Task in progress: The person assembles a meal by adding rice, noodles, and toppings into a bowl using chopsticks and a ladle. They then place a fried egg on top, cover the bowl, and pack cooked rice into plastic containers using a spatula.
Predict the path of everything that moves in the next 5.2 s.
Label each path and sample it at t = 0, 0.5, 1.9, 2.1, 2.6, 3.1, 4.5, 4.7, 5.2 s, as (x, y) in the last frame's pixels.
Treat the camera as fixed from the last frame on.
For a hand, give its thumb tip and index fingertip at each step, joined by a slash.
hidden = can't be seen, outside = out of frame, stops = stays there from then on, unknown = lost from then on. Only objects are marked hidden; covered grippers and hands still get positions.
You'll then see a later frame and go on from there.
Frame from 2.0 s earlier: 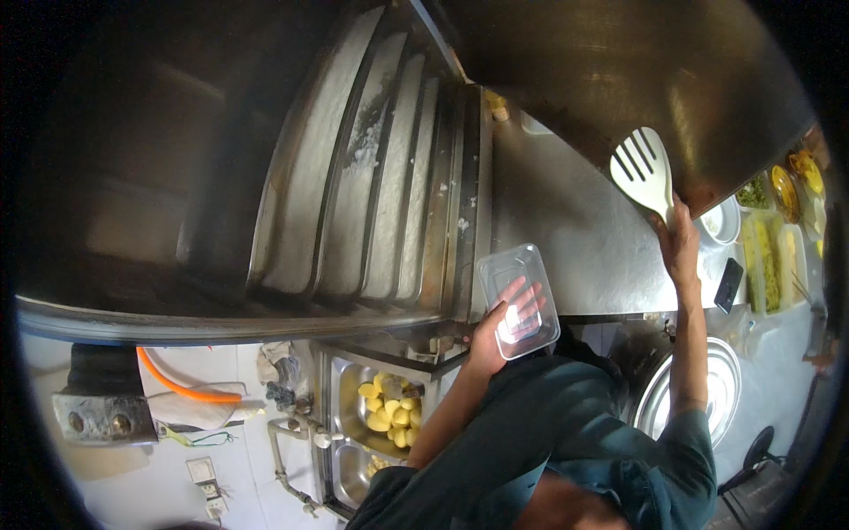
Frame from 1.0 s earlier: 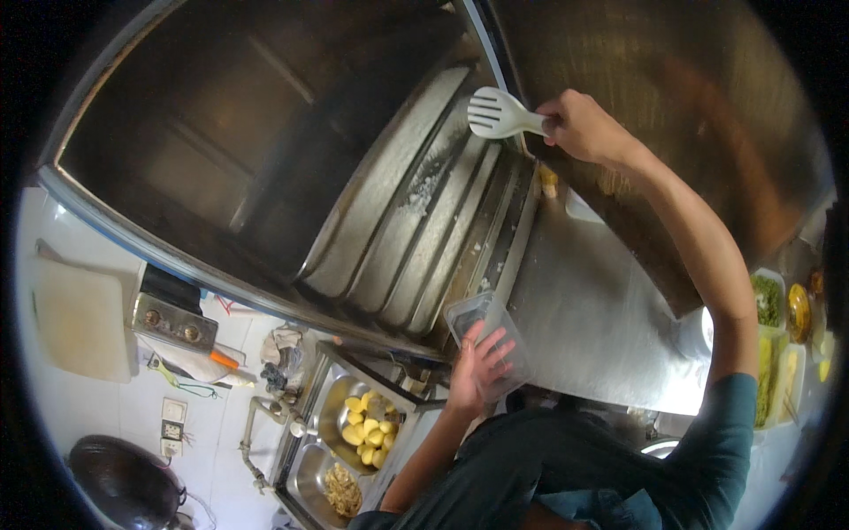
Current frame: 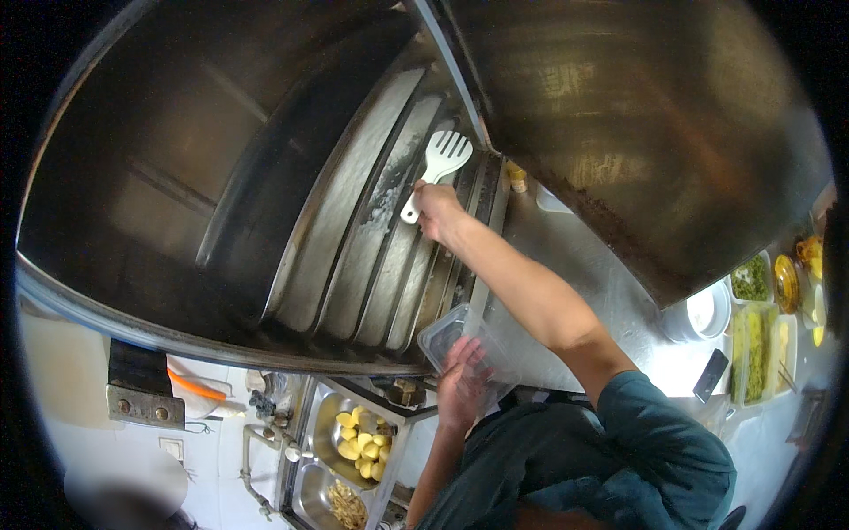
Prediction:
white slotted rice spatula: (442, 159) (454, 159) (431, 144) (418, 154) (414, 175) (411, 165) (435, 143) (443, 173) (426, 161)
clear rectangular plastic container: (467, 358) (463, 369) (478, 343) (479, 348) (484, 340) (485, 357) (503, 383) (496, 346) (489, 293)
metal tray of cooked rice: (379, 219) (383, 222) (389, 243) stops
left hand: (460, 362)/(465, 338) (446, 373)/(458, 351) (453, 341)/(453, 323) (454, 346)/(455, 328) (463, 334)/(468, 319) (461, 351)/(472, 338) (461, 346)/(523, 319) (447, 328)/(479, 298) (447, 290)/(467, 254)
right hand: (417, 186)/(410, 184) (430, 189)/(425, 188) (452, 133)/(465, 135) (440, 151)/(453, 150) (457, 159)/(460, 158) (430, 152)/(445, 148) (456, 131)/(477, 133) (454, 150)/(477, 153) (446, 153)/(471, 165)

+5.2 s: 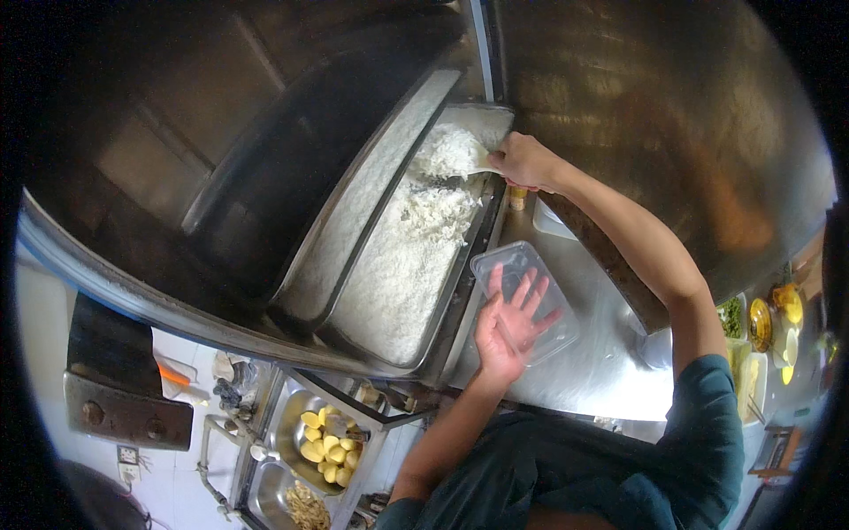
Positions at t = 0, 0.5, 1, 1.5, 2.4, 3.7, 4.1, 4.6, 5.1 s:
white slotted rice spatula: (467, 162) (490, 161) (560, 210) (565, 281) (465, 192) (573, 256) (563, 317) (621, 375) (638, 392)
clear rectangular plastic container: (525, 302) (524, 244) (527, 241) (537, 265) (534, 315) (542, 286) (545, 283) (572, 329) (596, 386)
left hand: (486, 294)/(505, 261) (467, 249)/(495, 225) (477, 240)/(507, 214) (474, 255)/(531, 236) (486, 296)/(541, 284) (511, 269)/(545, 259) (519, 276)/(554, 265) (550, 309)/(577, 306) (591, 367)/(595, 376)
right hand: (490, 159)/(510, 175) (519, 160)/(537, 186) (627, 262)/(617, 218) (635, 292)/(605, 262) (486, 184)/(492, 188) (613, 319)/(607, 277) (590, 383)/(589, 347) (611, 423)/(617, 404) (612, 403)/(602, 404)

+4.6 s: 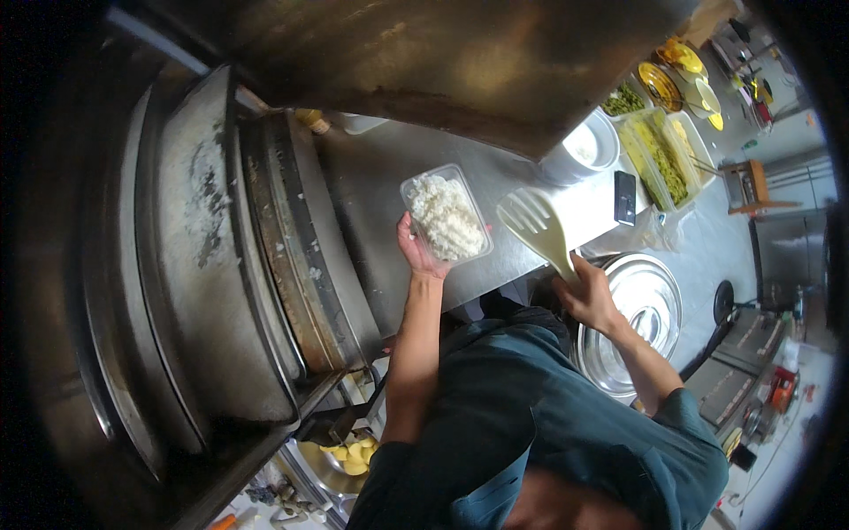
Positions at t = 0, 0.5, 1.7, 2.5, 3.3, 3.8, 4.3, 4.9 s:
white slotted rice spatula: (536, 225) (569, 216) (590, 266) (510, 207) (186, 155) (195, 214) (199, 141) (221, 165)
clear rectangular plastic container: (447, 215) (521, 238) (525, 230) stops
clear rectangular plastic container: hidden hidden hidden (516, 298) (416, 365) (379, 340) (418, 363) (420, 346)
left hand: (407, 213)/(435, 188) (503, 225)/(514, 227) (549, 211)/(549, 208) (510, 282)/(512, 235) (387, 368)/(367, 312) (344, 356)/(326, 304) (373, 369)/(396, 304) (374, 360)/(404, 287)
right hand: (559, 280)/(552, 257) (550, 244)/(541, 250) (582, 301)/(586, 284) (533, 242)/(532, 238) (191, 144)/(199, 133) (208, 181)/(215, 170) (221, 116)/(224, 113) (227, 130)/(235, 119)

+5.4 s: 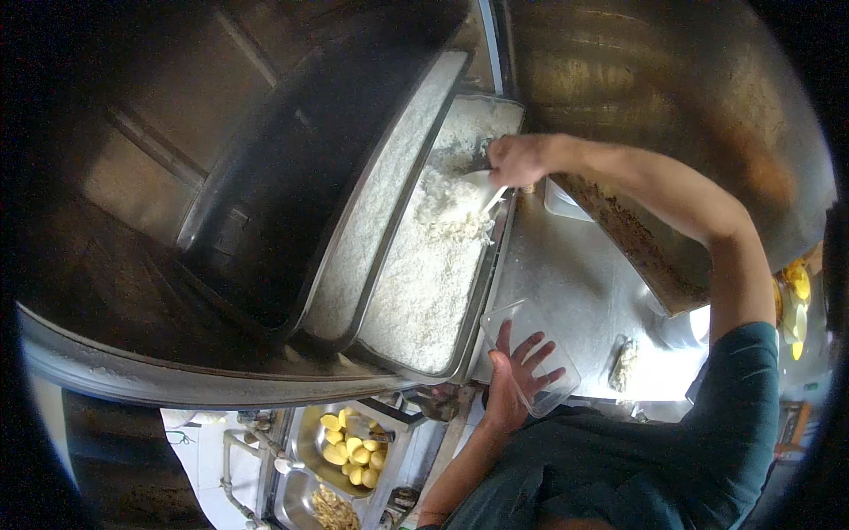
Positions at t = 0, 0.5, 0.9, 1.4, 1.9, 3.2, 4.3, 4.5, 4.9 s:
white slotted rice spatula: (478, 193) (466, 176) (542, 169) (541, 199) (468, 119) (458, 195) (471, 175) (496, 165) (549, 219)
clear rectangular plastic container: (531, 356) (544, 283) (529, 238) (543, 283) (535, 330) (537, 332) (552, 266) (549, 257) (555, 247)
left hand: (487, 355)/(509, 323) (484, 289)/(517, 249) (465, 248)/(501, 216) (474, 273)/(528, 234) (477, 317)/(537, 294) (483, 319)/(544, 297) (495, 266)/(540, 237) (495, 255)/(534, 222) (515, 230)/(546, 208)
right hand: (501, 180)/(513, 176) (485, 169)/(511, 181) (586, 178)/(584, 168) (611, 203)/(613, 205) (490, 120)/(490, 119) (477, 163)/(500, 161) (496, 170)/(518, 188) (526, 168)/(544, 187) (601, 278)/(598, 234)

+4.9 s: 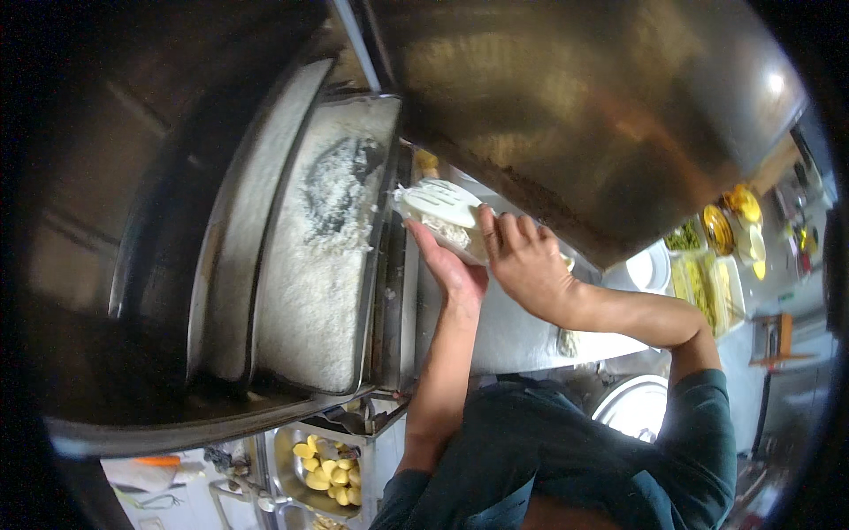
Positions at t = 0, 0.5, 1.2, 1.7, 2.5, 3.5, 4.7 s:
white slotted rice spatula: (444, 204) (478, 210) (522, 299) (676, 334) (642, 269) stops
clear rectangular plastic container: (451, 232) (479, 250) (475, 256) (475, 316) (447, 353) (428, 360) (450, 387)
metal tray of cooked rice: (325, 245) (325, 245) (325, 245) (325, 245) (325, 245) (319, 221) (300, 227)
stainless steel steamer cabinet door: (584, 113) (584, 113) (584, 113) (584, 113) (584, 113) (584, 113) (557, 164)
left hand: (403, 225)/(436, 195) (422, 223)/(462, 202) (435, 245)/(485, 226) (446, 287)/(494, 284) (405, 337)/(445, 328) (382, 358)/(411, 335) (413, 361)/(468, 360)
right hand: (506, 252)/(490, 208) (543, 259)/(520, 215) (577, 350)/(557, 307) (656, 368)/(648, 370) (432, 192)/(420, 200) (370, 107)/(374, 129) (619, 238)/(617, 219)

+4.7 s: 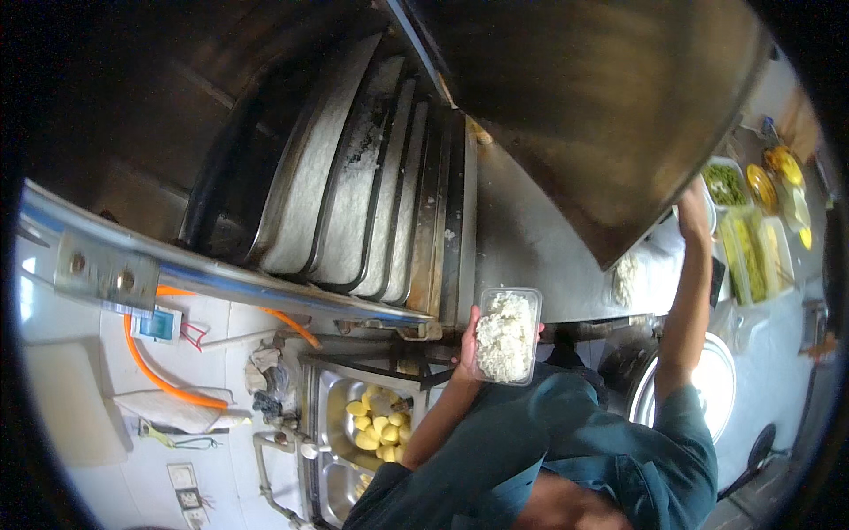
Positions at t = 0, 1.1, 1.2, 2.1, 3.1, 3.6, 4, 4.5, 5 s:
clear rectangular plastic container: (625, 278) (641, 282) (639, 281) (623, 301) hidden hidden hidden hidden hidden
clear rectangular plastic container: (507, 335) (500, 375) (502, 371) (545, 328) (748, 443) hidden hidden hidden hidden
stainless steel steamer cabinet door: (597, 106) (362, 184) (362, 184) (362, 184) (362, 184) hidden hidden hidden hidden
left hand: (470, 308)/(525, 307) (470, 350)/(517, 353) (476, 345)/(523, 348) (525, 298)/(561, 305) (753, 425)/(763, 424) unknown
right hand: (669, 178)/(666, 160) (632, 304)/(636, 302) (652, 311)/(652, 309) (631, 328)/(630, 328) (750, 509)/(748, 505) unknown

